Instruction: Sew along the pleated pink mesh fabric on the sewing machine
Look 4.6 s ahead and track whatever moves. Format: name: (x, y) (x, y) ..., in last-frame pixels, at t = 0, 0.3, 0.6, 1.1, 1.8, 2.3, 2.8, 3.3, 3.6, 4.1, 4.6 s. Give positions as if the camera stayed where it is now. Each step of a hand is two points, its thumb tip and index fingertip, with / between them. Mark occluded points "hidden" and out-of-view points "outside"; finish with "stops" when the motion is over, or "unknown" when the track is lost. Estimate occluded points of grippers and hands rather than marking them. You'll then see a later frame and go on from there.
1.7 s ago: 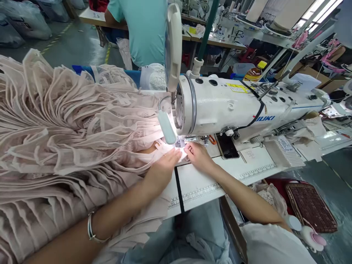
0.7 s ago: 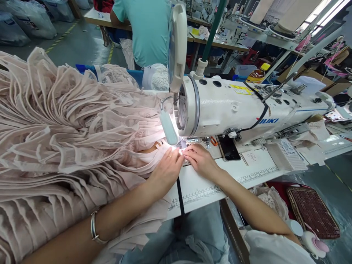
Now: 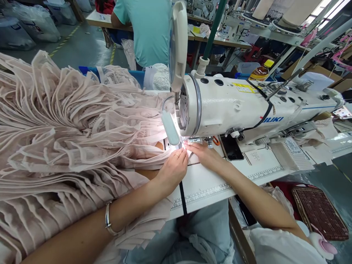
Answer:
pink mesh fabric piece: (150, 161) (150, 161) (150, 162) (148, 161) (145, 161) (144, 155) (144, 154) (145, 154) (144, 152) (143, 152) (143, 149)
left hand: (183, 160)/(187, 153) (181, 158)/(186, 154) (181, 158)/(186, 153) (181, 157)/(186, 152) (178, 154)/(180, 154) (172, 154)/(176, 155) (180, 152)/(179, 155) (176, 157)/(180, 160) (172, 158)/(179, 158) (169, 156)/(180, 156) (173, 150)/(178, 152)
right hand: (197, 151)/(182, 147) (198, 151)/(182, 148) (196, 150)/(181, 147) (194, 150)/(181, 148) (193, 151)/(184, 149) (195, 153)/(183, 151) (197, 150)/(185, 150) (195, 154)/(185, 156) (193, 156)/(184, 160) (194, 156)/(182, 157) (193, 154)/(181, 152)

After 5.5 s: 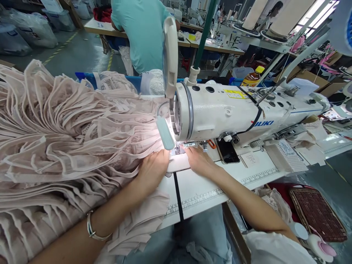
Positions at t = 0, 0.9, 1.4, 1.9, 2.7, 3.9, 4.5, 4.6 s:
pink mesh fabric piece: hidden hidden hidden hidden (131, 168) (142, 164) (138, 167) (139, 167)
left hand: (164, 157)/(167, 161) (163, 153)/(167, 152) (162, 159)/(165, 163) (163, 158)/(167, 164) (160, 163)/(173, 158) (171, 173)/(183, 167) (167, 167)/(177, 160) (168, 167)/(178, 160)
right hand: (191, 155)/(179, 150) (195, 156)/(179, 150) (191, 155)/(179, 148) (189, 154)/(178, 148) (193, 154)/(185, 150) (193, 160)/(193, 162) (194, 160)/(195, 162) (190, 159)/(190, 160)

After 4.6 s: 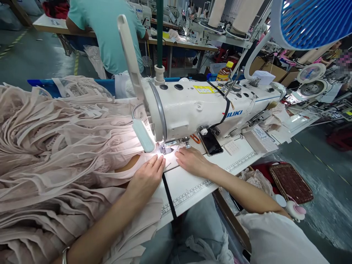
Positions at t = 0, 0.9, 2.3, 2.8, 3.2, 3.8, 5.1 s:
pink mesh fabric piece: (124, 175) (129, 170) (129, 166) (128, 164) (130, 163) (128, 163) (122, 172)
left hand: (156, 169)/(165, 161) (162, 170)/(169, 160) (165, 168)/(171, 159) (165, 166)/(172, 156) (164, 164)/(171, 155) (164, 162)/(169, 153) (157, 160)/(164, 154)
right hand: (178, 157)/(178, 158) (171, 152)/(171, 156) (178, 155)/(164, 153) (179, 153)/(164, 151) (178, 152)/(164, 151) (175, 153)/(164, 152) (180, 153)/(168, 154)

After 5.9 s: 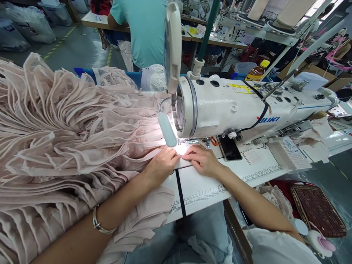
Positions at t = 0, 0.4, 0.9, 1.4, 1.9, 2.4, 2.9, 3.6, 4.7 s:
pink mesh fabric piece: (141, 161) (140, 160) (139, 157) (140, 154) (139, 151) (142, 142) (142, 142) (142, 142) (141, 138)
left hand: (175, 157)/(177, 161) (167, 159)/(178, 156) (168, 157)/(177, 153) (174, 152)/(176, 150) (174, 151)/(173, 149) (175, 151)/(174, 149) (175, 151)/(176, 147) (174, 150)/(175, 148) (166, 148)/(171, 146)
right hand: (192, 156)/(182, 159) (192, 157)/(181, 159) (192, 156)/(179, 155) (193, 154)/(178, 150) (194, 153)/(181, 148) (195, 152)/(185, 152) (196, 155)/(180, 148) (193, 152)/(181, 146) (191, 149)/(187, 150)

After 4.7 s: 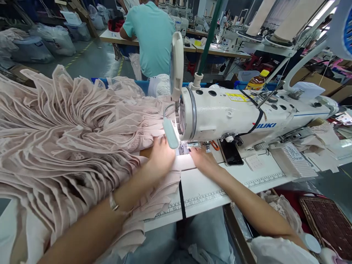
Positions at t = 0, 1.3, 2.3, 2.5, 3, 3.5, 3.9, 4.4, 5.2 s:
left hand: (169, 151)/(174, 149) (167, 170)/(175, 162) (171, 161)/(182, 156) (176, 166)/(185, 159) (172, 164)/(180, 156) (172, 167)/(181, 160) (173, 162)/(180, 156) (177, 170)/(186, 161) (179, 165)/(182, 166)
right hand: (193, 152)/(190, 154) (250, 163)/(252, 162) (200, 150)/(198, 147) (193, 160)/(194, 156) (209, 162)/(197, 155) (191, 159)/(194, 164) (187, 154)/(187, 157) (188, 153)/(187, 156) (189, 156)/(184, 157)

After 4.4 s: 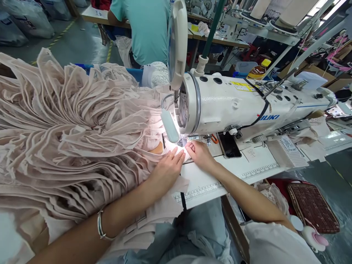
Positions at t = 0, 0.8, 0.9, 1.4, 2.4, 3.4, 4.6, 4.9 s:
pink mesh fabric piece: (150, 156) (149, 154) (149, 154) (150, 152) (149, 150) stops
left hand: (175, 163)/(185, 155) (178, 158)/(181, 160) (179, 159)/(183, 156) (180, 159)/(186, 153) (179, 157)/(184, 150) (172, 150)/(174, 153) (177, 152)/(178, 156) (179, 152)/(177, 157)
right hand: (186, 146)/(186, 149) (187, 150)/(182, 151) (189, 150)/(183, 150) (193, 150)/(181, 146) (191, 147)/(181, 144) (193, 151)/(181, 149) (195, 149)/(185, 151) (195, 150)/(185, 152)

